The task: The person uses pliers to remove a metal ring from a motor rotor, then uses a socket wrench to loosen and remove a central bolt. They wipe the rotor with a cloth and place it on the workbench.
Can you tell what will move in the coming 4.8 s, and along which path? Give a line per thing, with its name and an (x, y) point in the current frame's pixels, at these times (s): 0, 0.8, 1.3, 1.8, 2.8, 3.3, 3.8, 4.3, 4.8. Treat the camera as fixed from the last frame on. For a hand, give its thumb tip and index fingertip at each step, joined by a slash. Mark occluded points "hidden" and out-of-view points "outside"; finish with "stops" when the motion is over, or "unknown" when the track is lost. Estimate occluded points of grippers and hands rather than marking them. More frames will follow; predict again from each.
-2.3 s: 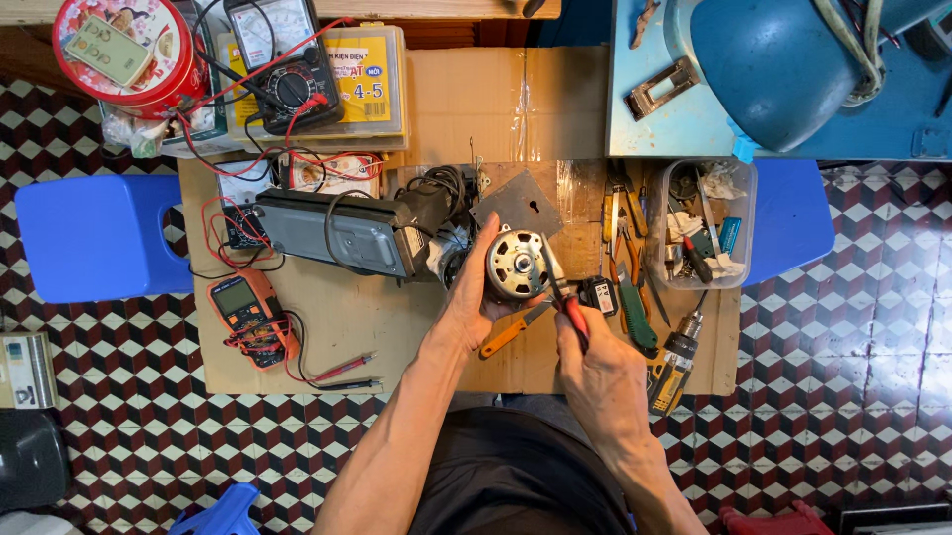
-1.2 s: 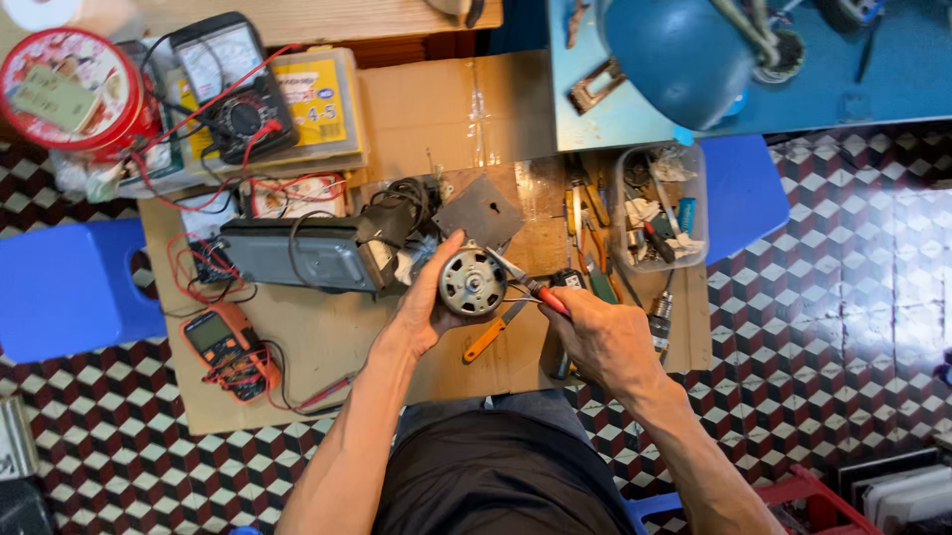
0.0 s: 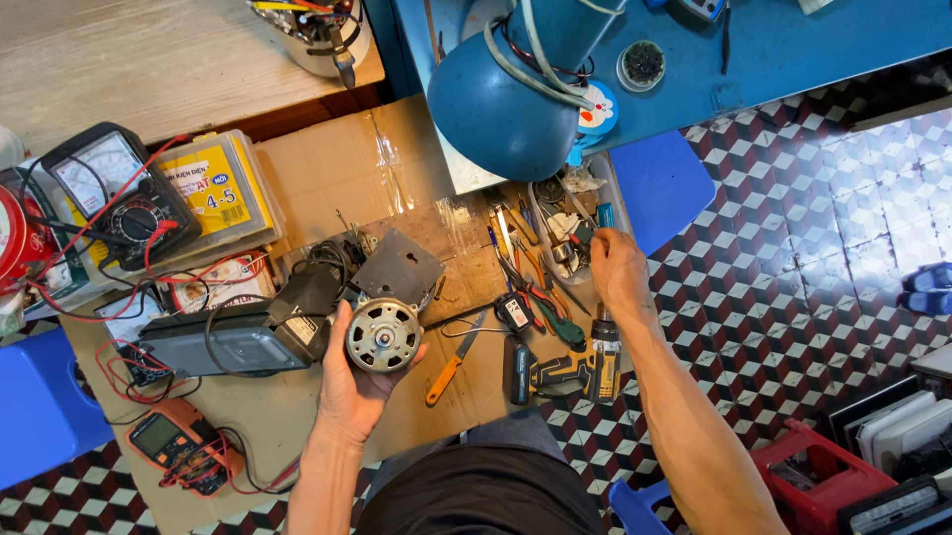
round metal motor with vented housing: (382, 336) (356, 338) (373, 328) (383, 319) (398, 306) (399, 300) (396, 305) (398, 317) (405, 348)
red-handled pliers: (521, 287) (510, 287) (506, 277) (544, 270) (395, 375) (382, 374) (398, 373) (418, 375) (466, 353)
left hand: (339, 307)/(382, 304) (311, 312)/(362, 310) (324, 305)/(373, 302) (335, 298)/(378, 293) (345, 311)/(396, 286) (350, 306)/(385, 279) (346, 313)/(382, 278) (356, 311)/(392, 282) (390, 324)/(420, 323)
right hand: (594, 234)/(595, 228) (524, 297)/(524, 293) (500, 286)/(517, 275) (544, 273)/(554, 273) (395, 382)/(376, 399) (381, 376)/(360, 395) (395, 378)/(381, 402) (413, 388)/(413, 419) (474, 382)/(512, 385)

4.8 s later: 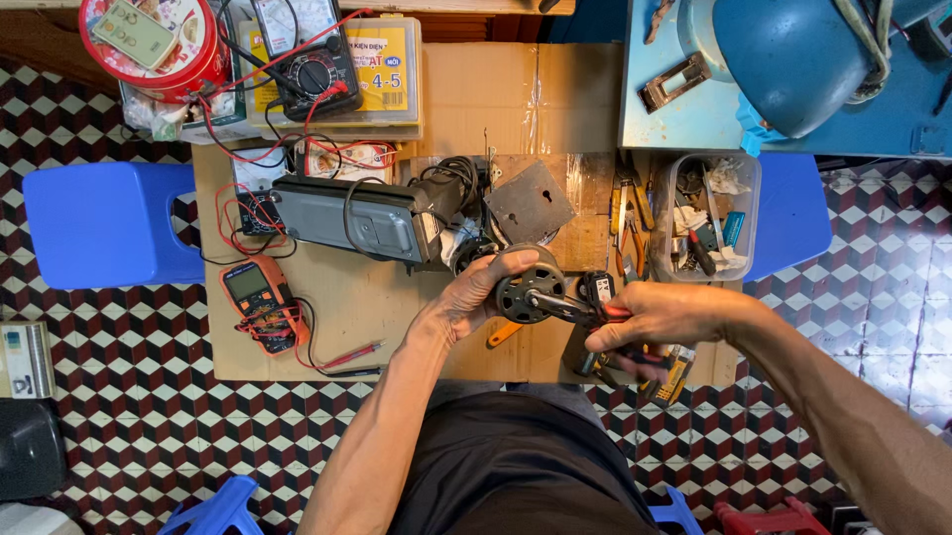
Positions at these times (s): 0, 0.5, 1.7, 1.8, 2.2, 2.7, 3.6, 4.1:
round metal motor with vented housing: (525, 287) (537, 285) (536, 248) (534, 248) (539, 245) (538, 233) (534, 240) (533, 241)
red-handled pliers: (588, 312) (593, 306) (621, 241) (621, 241) hidden hidden hidden hidden
left hand: (526, 256)/(544, 268) (545, 259)/(550, 264) (539, 232)/(516, 215) (538, 231)/(516, 215) (531, 230)/(508, 233) (508, 218)/(530, 221) (514, 228)/(532, 229) (523, 233)/(522, 238)
right hand: (591, 343)/(626, 361) (619, 319)/(658, 324) (565, 253)/(565, 257) (563, 253)/(561, 253) (565, 252)/(566, 246) (560, 239)/(563, 230) (567, 251)/(562, 232) (580, 222)/(568, 235)

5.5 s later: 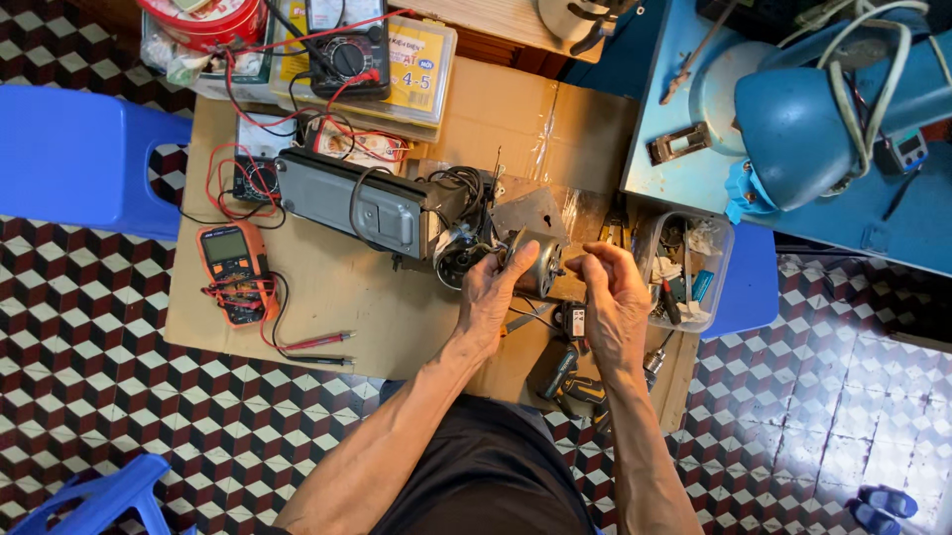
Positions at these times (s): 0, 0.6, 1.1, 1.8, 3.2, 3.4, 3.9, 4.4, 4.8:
left hand: (528, 252)/(532, 255) (526, 250)/(527, 256) (525, 251)/(525, 258) (526, 253)/(525, 258) (523, 252)/(530, 256) (522, 253)/(528, 256) (523, 253)/(526, 257) (512, 251)/(522, 256) (482, 244)/(503, 242)
right hand: (591, 257)/(587, 247) (567, 264)/(562, 275) (556, 273)/(558, 264) (566, 266)/(558, 278) (566, 278)/(567, 261) (565, 270)/(561, 264) (559, 276)/(560, 270) (573, 274)/(564, 265) (586, 269)/(572, 286)

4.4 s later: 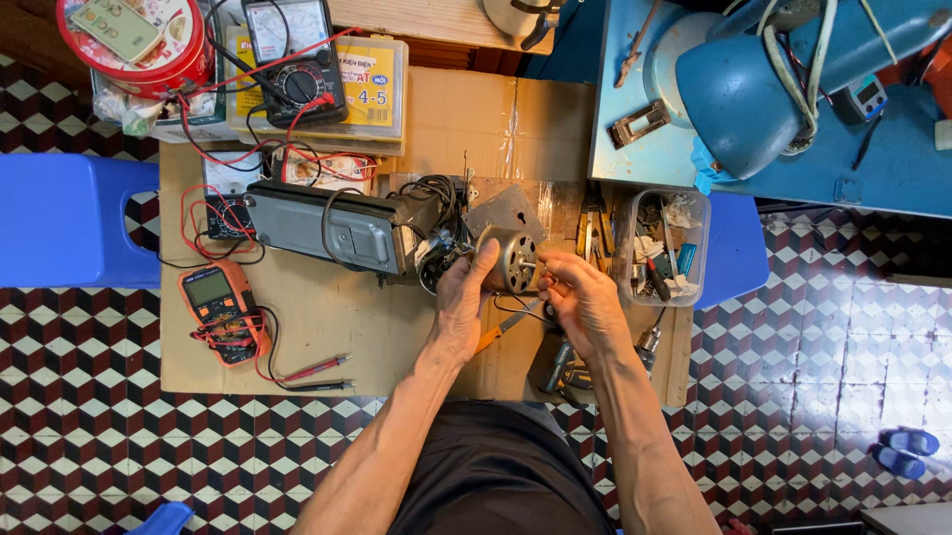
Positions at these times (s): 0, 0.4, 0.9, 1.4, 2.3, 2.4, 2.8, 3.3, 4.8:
round metal motor with vented housing: (510, 260) (500, 259) (499, 265) (490, 281) (465, 255) (474, 245) (488, 235) (480, 229) (510, 233)
left hand: (490, 250)/(503, 253) (460, 247)/(482, 241) (461, 247)/(489, 246) (457, 255)/(489, 261) (430, 244)/(437, 245) (446, 238)/(450, 247) (479, 230)/(468, 239) (462, 226)/(461, 247) (381, 315)/(368, 289)
right hand: (555, 264)/(545, 256) (566, 257)/(555, 276) (549, 261)/(539, 253) (547, 282)/(528, 284) (547, 258)/(540, 261) (532, 252)/(527, 249) (509, 238)/(495, 239) (492, 243)/(495, 237) (562, 341)/(547, 335)

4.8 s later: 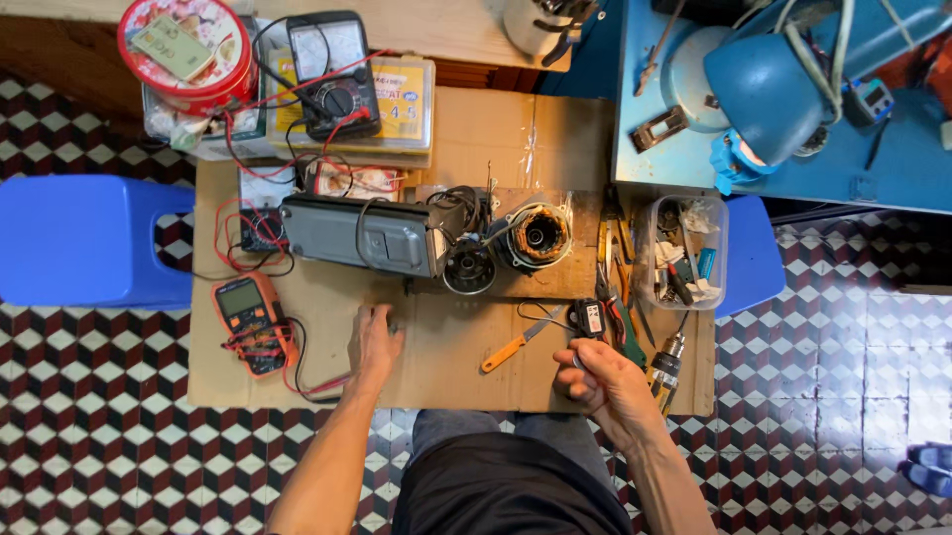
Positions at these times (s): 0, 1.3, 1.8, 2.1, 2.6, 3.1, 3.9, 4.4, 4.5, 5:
small metal ring: (576, 358) (608, 303) (604, 313) (603, 310) (605, 294) (629, 300) (637, 306) (621, 312) hidden hidden
left hand: (405, 329)/(392, 302) (567, 297)/(566, 276) (589, 296)/(579, 277) (606, 303)/(606, 286) (588, 285)/(589, 278) (614, 298)/(613, 290) (635, 308)/(623, 299) (613, 307)/(606, 301) (608, 302)/(602, 300) (612, 295)/(607, 293)
right hand: (590, 347)/(573, 343) (625, 290)/(613, 291) (629, 295)/(614, 296) (619, 293)/(608, 291) (640, 284)/(626, 285) (654, 303)/(639, 301) (654, 301)/(639, 299) (636, 306)/(615, 339) (665, 306)/(630, 321) (629, 339)/(629, 295)

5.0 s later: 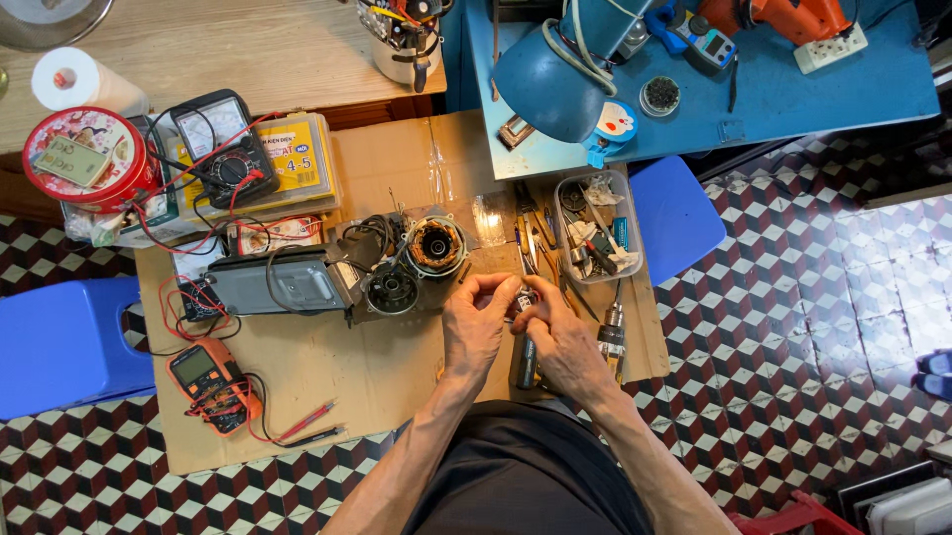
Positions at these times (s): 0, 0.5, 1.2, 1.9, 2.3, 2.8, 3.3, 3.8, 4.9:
left hand: (512, 282)/(512, 281) (525, 282)/(523, 280) (527, 279)/(524, 280) (462, 317)/(462, 304) (377, 328)/(417, 325) (362, 340)/(404, 347) (386, 345)/(398, 344) (462, 356)/(463, 352) (521, 311)/(513, 310)
right hand: (536, 320)/(531, 279) (552, 319)/(545, 264) (547, 324)/(557, 255) (563, 223)/(562, 210) (564, 258)/(545, 267) (485, 334)/(488, 325) (527, 277)/(529, 275) (593, 177)/(603, 177) (538, 331)/(540, 313)

